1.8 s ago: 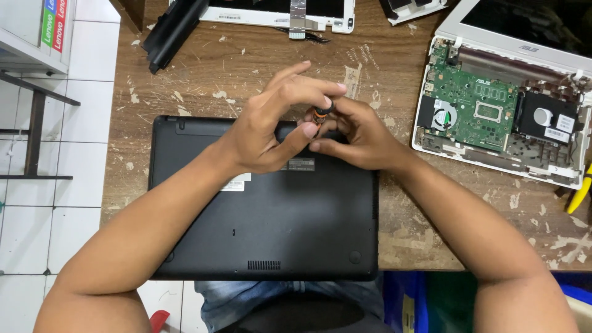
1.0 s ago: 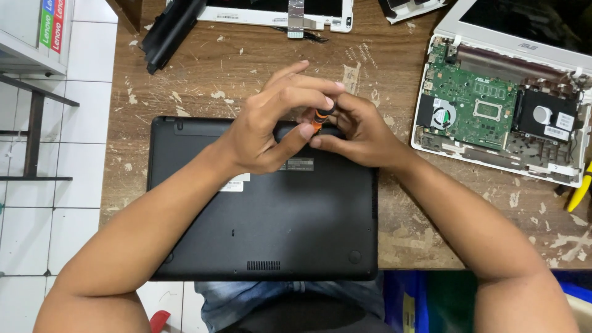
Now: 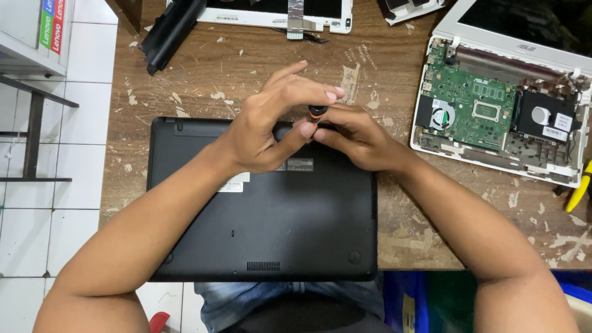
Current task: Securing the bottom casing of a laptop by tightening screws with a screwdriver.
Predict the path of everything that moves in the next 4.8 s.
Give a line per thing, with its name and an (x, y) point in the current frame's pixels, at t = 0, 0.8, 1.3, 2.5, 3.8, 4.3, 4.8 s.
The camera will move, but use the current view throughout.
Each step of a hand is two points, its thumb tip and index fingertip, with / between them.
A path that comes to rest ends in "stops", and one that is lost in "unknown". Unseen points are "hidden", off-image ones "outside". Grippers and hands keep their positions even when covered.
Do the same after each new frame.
left hand: (313, 125)/(331, 102) (330, 135)/(320, 106) (317, 112)/(327, 98) (320, 120)/(326, 106) (322, 129)/(323, 106) (318, 119)/(321, 102) (322, 118)/(324, 100)
right hand: (315, 135)/(300, 127) (305, 143)/(307, 120) (307, 141)/(302, 118) (315, 138)/(300, 118) (318, 132)/(303, 128) (316, 128)/(302, 129) (318, 126)/(303, 123)

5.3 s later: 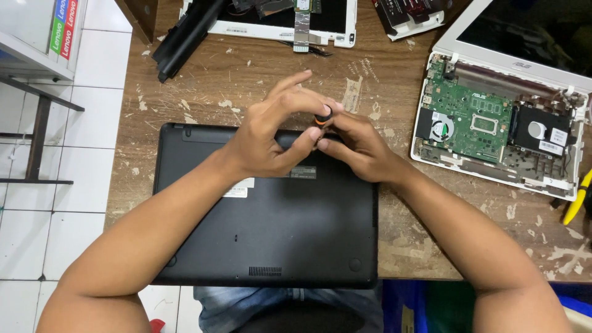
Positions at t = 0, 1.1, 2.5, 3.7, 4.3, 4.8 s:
left hand: (320, 128)/(325, 114) (333, 139)/(331, 115) (330, 141)/(331, 111) (331, 143)/(333, 115) (331, 143)/(332, 114) (333, 137)/(329, 119)
right hand: (320, 141)/(315, 139) (322, 142)/(307, 126) (321, 143)/(309, 126) (324, 143)/(310, 133) (322, 146)/(310, 120) (315, 151)/(308, 126)

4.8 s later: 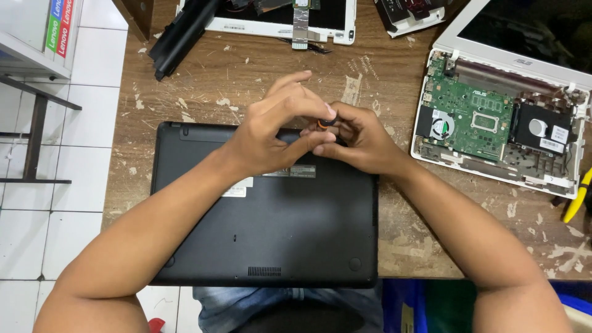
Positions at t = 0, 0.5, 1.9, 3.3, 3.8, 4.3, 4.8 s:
left hand: (333, 136)/(329, 117) (332, 133)/(329, 117) (323, 128)/(329, 116) (330, 136)/(324, 115) (321, 135)/(326, 113) stops

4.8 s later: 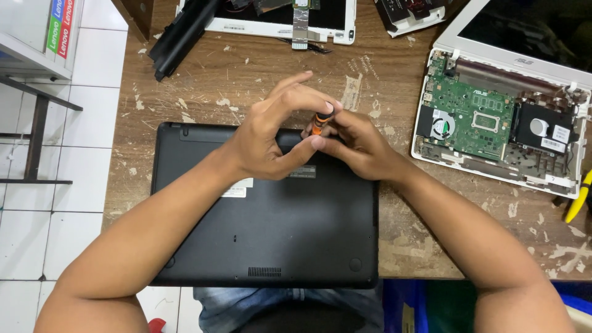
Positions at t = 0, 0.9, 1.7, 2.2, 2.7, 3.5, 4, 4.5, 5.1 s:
orange and black screwdriver: (319, 124) (320, 125) (322, 127) (321, 126) (323, 128) (318, 123) (348, 100) (353, 97) (343, 108)
left hand: (321, 138)/(327, 113) (323, 139)/(329, 113) (324, 138)/(331, 115) (325, 139)/(330, 113) (325, 141)/(331, 116) (323, 136)/(329, 103) (325, 126)/(315, 121) (319, 148)/(311, 143) (329, 151)/(308, 141)
right hand: (317, 143)/(312, 135) (317, 143)/(309, 118) (323, 137)/(305, 137) (322, 140)/(305, 134) (321, 140)/(307, 133) (321, 139)/(312, 137) (339, 119)/(334, 104) (345, 108)/(345, 97) (329, 120)/(332, 109)

